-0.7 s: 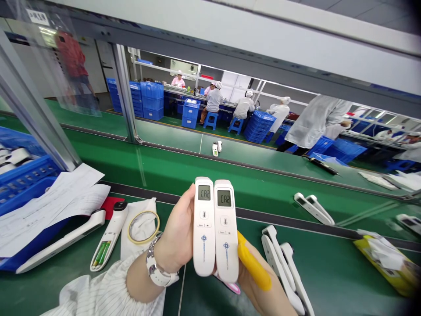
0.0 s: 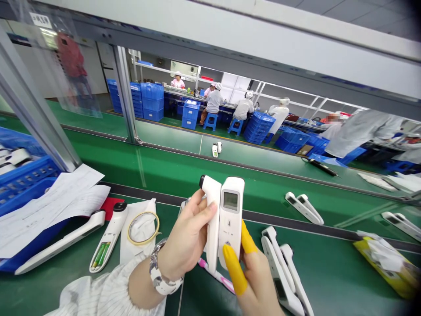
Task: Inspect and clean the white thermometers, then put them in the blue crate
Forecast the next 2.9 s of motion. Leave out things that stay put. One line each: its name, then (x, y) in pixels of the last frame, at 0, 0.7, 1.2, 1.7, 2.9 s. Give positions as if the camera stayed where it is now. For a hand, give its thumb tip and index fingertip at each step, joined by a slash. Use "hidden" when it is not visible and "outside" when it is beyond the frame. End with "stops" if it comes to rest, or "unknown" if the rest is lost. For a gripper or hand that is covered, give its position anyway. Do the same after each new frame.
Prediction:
white infrared thermometer: (212, 224) (216, 224) (215, 227) (216, 225) (206, 216)
white infrared thermometer: (230, 224) (230, 229) (237, 228) (235, 226) (247, 229)
left hand: (218, 200)/(218, 187) (219, 203)/(216, 186) (228, 212)/(221, 195) (225, 207)/(222, 193) (223, 208)/(215, 180)
right hand: (222, 253)/(217, 248) (229, 248)/(230, 216) (231, 240)/(227, 215) (243, 231)/(234, 214) (240, 239)/(238, 220)

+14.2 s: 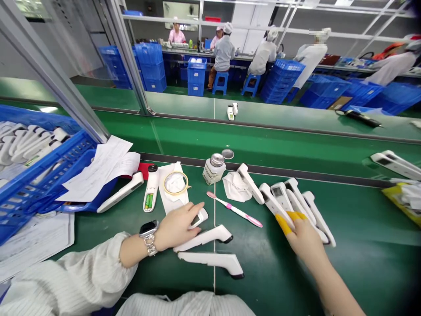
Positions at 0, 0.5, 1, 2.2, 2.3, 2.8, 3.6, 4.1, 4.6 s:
white infrared thermometer: (191, 223) (188, 226) (186, 235) (181, 217) (182, 215) (180, 213) (189, 217) stops
white cleaning cloth: (236, 187) (236, 187) (236, 187) (232, 154) (217, 156) (216, 155) (198, 170) (199, 174) (200, 175)
pair of white thermometers: (280, 206) (282, 209) (275, 198) stops
left hand: (197, 226)/(203, 204) (203, 233)/(203, 205) (192, 233)/(201, 213) (184, 203)/(199, 193) (185, 202)/(199, 192) (180, 188)/(200, 190) (175, 176)/(202, 214) (177, 175)/(202, 213) (180, 178)/(205, 214)
right hand: (278, 218)/(280, 217) (291, 217)/(289, 207) unknown

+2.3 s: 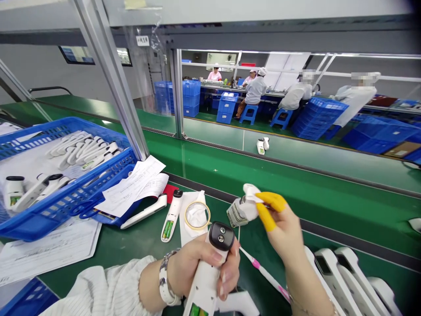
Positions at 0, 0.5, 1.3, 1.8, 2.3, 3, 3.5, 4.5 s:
white cleaning cloth: (251, 201) (248, 198) (237, 224) (238, 231) (240, 233) (237, 229) stops
left hand: (218, 261)/(236, 253) (216, 243)/(239, 253) (208, 220)/(234, 281) (212, 223)/(234, 280) (216, 229)/(238, 284) (217, 227)/(238, 274) (219, 227)/(238, 269) (218, 227)/(238, 273)
right hand: (259, 207)/(256, 197) (248, 209)/(246, 201) (236, 230)/(235, 223) (237, 242)/(233, 225) (245, 247)/(233, 227) (245, 237)/(231, 225) (241, 239)/(233, 225) (244, 242)/(236, 227)

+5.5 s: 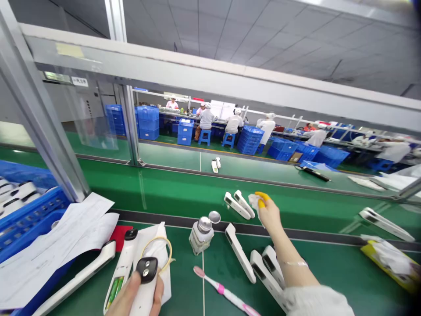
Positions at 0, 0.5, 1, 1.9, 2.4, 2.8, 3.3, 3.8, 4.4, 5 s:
white infrared thermometer: (144, 291) (143, 295) (142, 299) outside outside outside outside outside (146, 309) (151, 306)
white cleaning cloth: (255, 202) hidden hidden (212, 224) (203, 224) (204, 228) (158, 301) outside (169, 296) (171, 293)
pair of white thermometers: (239, 205) (234, 203) (323, 261) outside hidden hidden hidden hidden hidden hidden
right hand: (257, 198)/(255, 196) (241, 212)/(244, 212) (333, 274)/(340, 278) (221, 230)/(210, 220) (207, 233)/(204, 228) (206, 233)/(203, 225) (156, 310)/(146, 307) outside (165, 307)/(154, 306) (167, 304)/(156, 311)

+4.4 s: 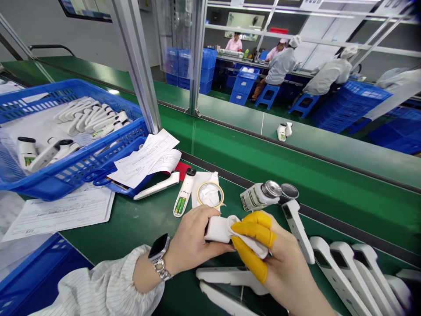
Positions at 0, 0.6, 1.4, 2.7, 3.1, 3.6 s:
white infrared thermometer: (217, 231) (219, 231) (222, 235) (209, 243) (200, 254) (197, 257)
white cleaning cloth: (245, 234) (242, 233) (243, 246) (272, 199) (274, 200) (262, 216)
left hand: (235, 246)/(222, 219) (234, 244)/(223, 220) (234, 243)/(225, 223) (222, 295)/(221, 228) (194, 222)/(221, 224) (192, 210)/(222, 221)
right hand: (238, 239)/(231, 235) (236, 237)/(227, 238) (235, 240)/(232, 249) (276, 195)/(274, 185) (270, 195)/(272, 189) (262, 214)/(258, 207)

